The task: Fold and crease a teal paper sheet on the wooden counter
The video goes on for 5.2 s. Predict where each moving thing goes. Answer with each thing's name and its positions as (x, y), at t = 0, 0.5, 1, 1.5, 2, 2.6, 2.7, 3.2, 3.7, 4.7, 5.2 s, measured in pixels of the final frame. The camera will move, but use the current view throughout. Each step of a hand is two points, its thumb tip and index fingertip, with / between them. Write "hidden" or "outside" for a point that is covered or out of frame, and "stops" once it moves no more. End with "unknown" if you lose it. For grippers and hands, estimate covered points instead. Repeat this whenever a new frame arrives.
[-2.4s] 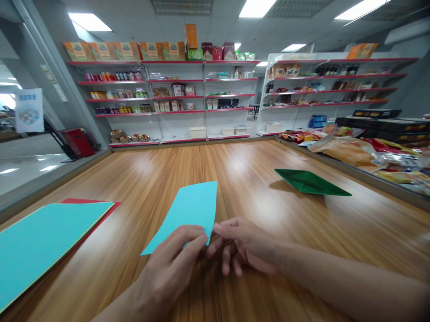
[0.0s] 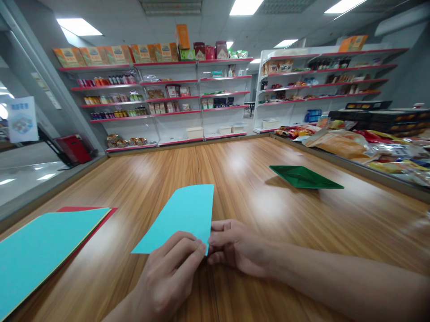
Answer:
folded teal paper sheet: (183, 216) (183, 209) (186, 213) (192, 226) (197, 239) (189, 232) (188, 240) (184, 255) (188, 270) (188, 282) (188, 282)
left hand: (200, 254)/(211, 253) (200, 274)/(217, 268) (210, 287)/(219, 278) (211, 292)/(220, 292) (217, 290)/(225, 290) (211, 268)/(217, 241) (213, 276)/(218, 247) (218, 299)/(216, 244) outside/(221, 261) (210, 307)/(226, 274) (212, 308)/(228, 273)
right hand: (209, 252)/(204, 243) (213, 242)/(207, 239) (218, 227)/(219, 224) (227, 204)/(227, 204) (237, 188)/(234, 182) (229, 275)/(226, 277) (232, 284)/(229, 287) (227, 281)/(228, 282) (229, 262)/(231, 267) (227, 248)/(230, 253) (225, 237)/(228, 240)

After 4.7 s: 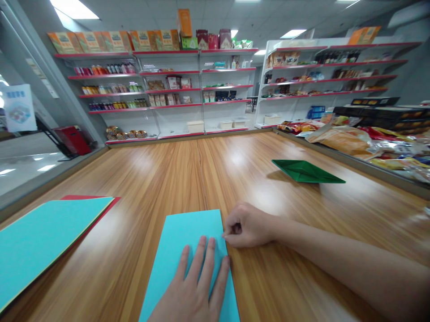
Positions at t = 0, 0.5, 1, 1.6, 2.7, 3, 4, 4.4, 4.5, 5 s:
left hand: (212, 289)/(228, 260) (214, 290)/(230, 259) (215, 293)/(228, 261) (215, 290)/(228, 262) (216, 292)/(230, 260) (215, 291)/(232, 261) (233, 310)/(223, 242) (236, 308)/(222, 241) (236, 309)/(222, 240) (220, 284)/(220, 240)
right hand: (229, 237)/(232, 241) (227, 226)/(230, 230) (223, 212)/(228, 217) (222, 212)/(228, 216) (222, 210)/(220, 210) (223, 205)/(224, 208) (226, 224)/(229, 226) (225, 225)/(229, 226) (225, 226)/(230, 227) (224, 235)/(227, 237)

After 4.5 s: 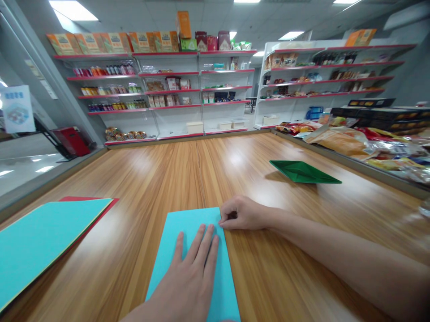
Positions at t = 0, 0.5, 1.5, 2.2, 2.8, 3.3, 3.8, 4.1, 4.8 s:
folded teal paper sheet: (193, 261) (194, 261) (191, 254) (190, 252) (184, 247) (190, 252) stops
left hand: (233, 309)/(220, 241) (218, 284)/(218, 240) (222, 269)/(217, 231) unknown
right hand: (223, 226)/(228, 228) (222, 235)/(225, 237) (223, 244)/(225, 247) (227, 272)/(233, 275) outside/(257, 320) (223, 214)/(224, 220) (223, 239)/(231, 244) (225, 276)/(237, 279) (227, 309)/(227, 309)

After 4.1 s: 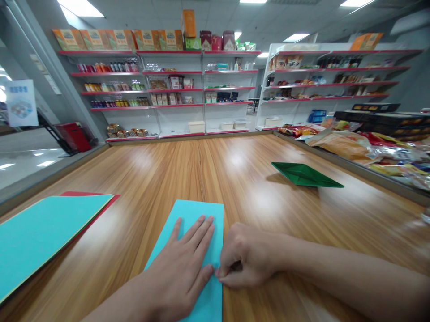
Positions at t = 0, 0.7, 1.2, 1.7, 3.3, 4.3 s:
right hand: (224, 276)/(236, 279) (225, 309)/(225, 309) (228, 316)/(226, 318) (225, 249)/(226, 250) (224, 205)/(224, 208) (225, 254)/(229, 258)

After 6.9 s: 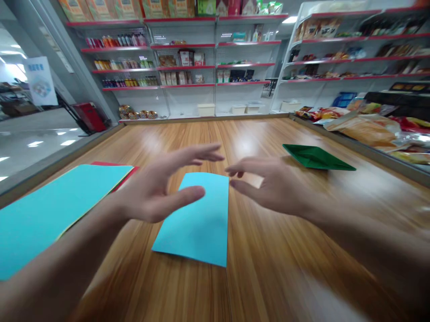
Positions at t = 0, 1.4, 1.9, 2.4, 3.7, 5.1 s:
folded teal paper sheet: (198, 213) (199, 199) (200, 206) (199, 214) stops

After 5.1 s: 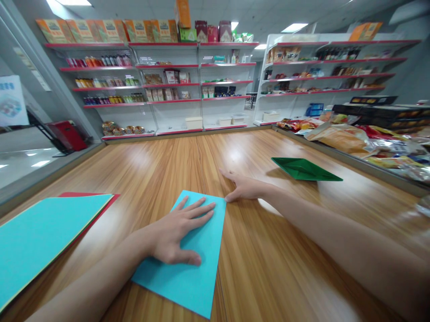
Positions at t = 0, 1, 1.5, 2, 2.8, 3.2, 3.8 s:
right hand: (226, 202)/(222, 168) (223, 202)/(218, 175) (225, 215)/(216, 178) (225, 228)/(211, 186) (222, 284)/(195, 208) (220, 313)/(187, 219) (221, 299)/(187, 219)

